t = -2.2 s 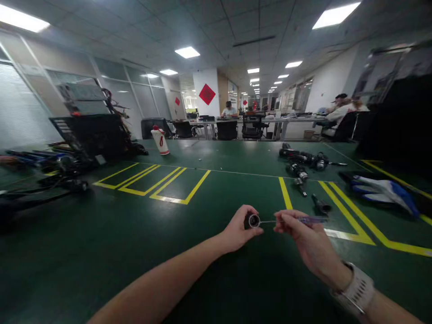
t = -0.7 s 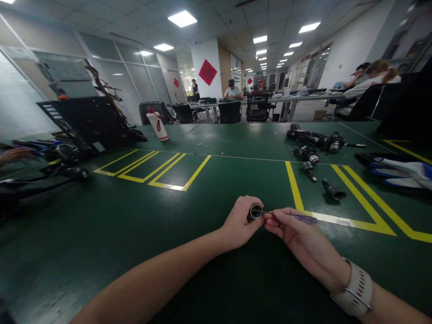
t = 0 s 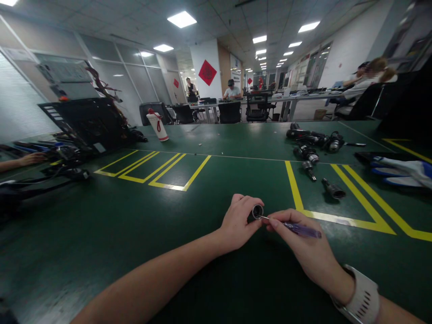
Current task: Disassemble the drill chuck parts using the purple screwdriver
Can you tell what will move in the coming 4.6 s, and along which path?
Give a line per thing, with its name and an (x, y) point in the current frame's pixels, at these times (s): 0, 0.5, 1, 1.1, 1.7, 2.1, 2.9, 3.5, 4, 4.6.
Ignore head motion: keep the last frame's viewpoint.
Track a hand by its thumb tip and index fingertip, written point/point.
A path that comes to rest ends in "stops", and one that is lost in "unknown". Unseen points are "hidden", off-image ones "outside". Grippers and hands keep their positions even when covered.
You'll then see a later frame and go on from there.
purple screwdriver: (294, 227) (293, 228) (293, 226) (291, 227) (283, 239) (282, 241) (281, 242) stops
left hand: (264, 220)/(264, 209) (258, 220)/(263, 202) (258, 220)/(261, 197) (257, 216)/(261, 197) (257, 217)/(261, 203) (254, 213)/(263, 207) (254, 211)/(258, 205) stops
right hand: (270, 220)/(267, 222) (270, 221)/(267, 223) (271, 219)/(269, 220) (271, 220)/(267, 218) (269, 233)/(260, 227) (270, 236)/(263, 230) (271, 236)/(261, 229) (273, 236)/(261, 227) (272, 238)/(260, 229) (271, 239)/(260, 230)

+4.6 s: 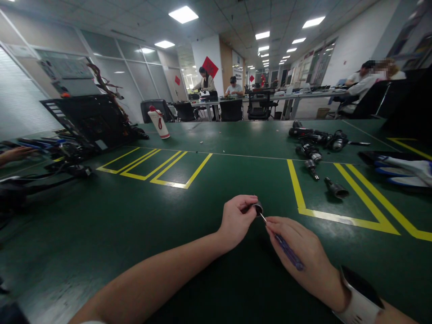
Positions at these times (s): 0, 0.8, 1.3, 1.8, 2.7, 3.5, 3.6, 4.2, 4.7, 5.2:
purple screwdriver: (282, 242) (283, 242) (315, 213) (310, 208) (296, 209) (294, 209) (294, 209) (294, 212) stops
dark metal drill chuck: (257, 209) (256, 208) (251, 199) (261, 191) stops
left hand: (256, 208)/(260, 201) (256, 207)/(258, 201) (261, 212)/(258, 190) (270, 199)/(266, 183) stops
right hand: (273, 237)/(262, 228) (274, 237)/(263, 229) (293, 205)/(291, 204) (292, 206)/(291, 202) (283, 203)/(275, 200) (283, 204)/(276, 202) (284, 204)/(277, 201) (281, 209)/(274, 204) stops

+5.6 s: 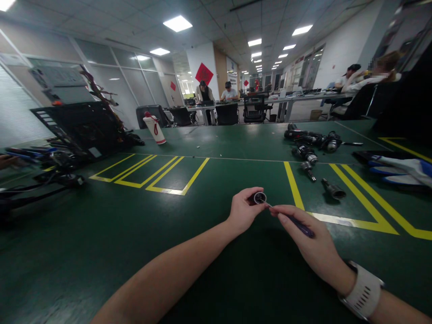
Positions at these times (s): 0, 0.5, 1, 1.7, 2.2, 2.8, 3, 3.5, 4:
purple screwdriver: (292, 219) (293, 221) (296, 219) (293, 216) (290, 210) stops
left hand: (268, 206)/(265, 190) (266, 205)/(262, 188) (263, 210)/(263, 193) (263, 195)/(267, 190) stops
right hand: (281, 216)/(271, 211) (283, 218)/(273, 213) (286, 212)/(278, 213) (281, 212)/(274, 209) (288, 202)/(279, 204) stops

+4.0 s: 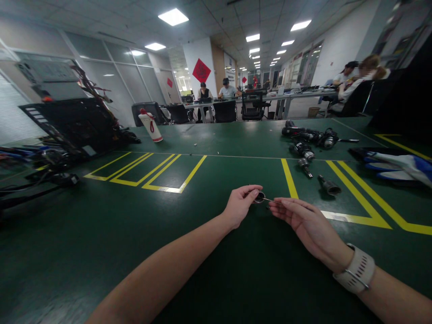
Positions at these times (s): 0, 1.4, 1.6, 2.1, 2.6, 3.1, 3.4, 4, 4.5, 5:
purple screwdriver: (285, 204) (289, 210) (288, 208) (290, 209) (285, 205) (285, 205) (285, 206) (292, 208) (293, 209) (291, 217)
right hand: (282, 198)/(275, 199) (275, 207)/(274, 205) (280, 201)/(275, 201) (279, 204)/(275, 203) (282, 199)/(276, 200) (281, 199)/(276, 199) (282, 199)/(276, 200) (285, 200)/(281, 204) (287, 203)/(284, 208) (281, 214)/(280, 223)

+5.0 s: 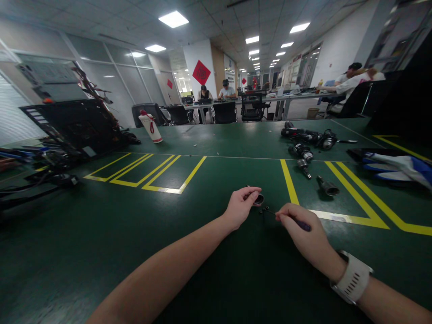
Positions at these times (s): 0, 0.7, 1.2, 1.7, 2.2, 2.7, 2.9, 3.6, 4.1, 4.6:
purple screwdriver: (290, 219) (300, 216) (297, 202) (294, 204) (292, 203) (293, 203) (293, 202) (268, 220) (277, 210) (315, 202)
dark metal drill chuck: (259, 200) (260, 202) (257, 204) (261, 205) (261, 205) (260, 206) (259, 206) (257, 208) (265, 202) (312, 202)
left hand: (257, 194)/(264, 190) (260, 196)/(266, 192) (260, 202)/(265, 193) (253, 191)/(257, 187) (280, 227)/(270, 191) (278, 212)/(276, 195) (260, 206)/(265, 202) (251, 210)/(259, 200) (262, 206)/(267, 197) (310, 202)/(312, 200)
right hand: (280, 215)/(279, 224) (289, 209)/(284, 216) (286, 196)/(283, 199) (281, 205)/(282, 201) (282, 206)/(280, 200) (283, 201)/(281, 199) (283, 201)/(276, 199) (258, 230)/(257, 217) (280, 214)/(271, 216) (307, 205)/(304, 196)

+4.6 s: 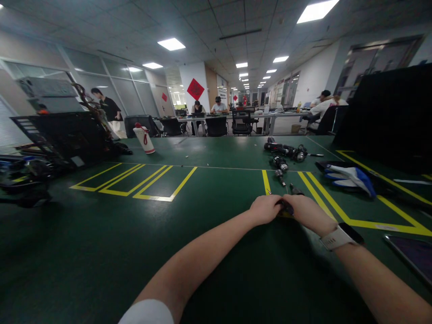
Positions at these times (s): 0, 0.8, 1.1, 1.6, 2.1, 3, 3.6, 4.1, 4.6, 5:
purple screwdriver: (286, 206) (304, 194) (307, 194) (258, 208) (266, 210) (260, 214) (260, 214) (259, 215) (259, 221) (262, 217)
dark metal drill chuck: (281, 205) (285, 205) (282, 205) (272, 200) stops
dark metal drill chuck: (296, 191) (297, 192) (299, 195) (244, 215) (232, 211) (233, 214) (234, 216) (234, 214) (235, 215) (237, 216)
left hand: (281, 205)/(284, 204) (286, 216)/(288, 199) (284, 219)/(283, 195) (244, 221)/(251, 198) (244, 218)/(237, 212) (243, 218)/(238, 217) (243, 219)/(239, 217) (243, 217)/(238, 217) (245, 221)/(239, 218) (246, 221)/(240, 220)
right hand: (280, 208)/(279, 202) (295, 195)/(296, 189) (301, 190)/(302, 186) (247, 214)/(250, 209) (266, 202)/(257, 204) (254, 209)/(251, 217) (254, 207)/(253, 216) (252, 207)/(251, 217) (250, 219)/(247, 222) (253, 212)/(252, 221)

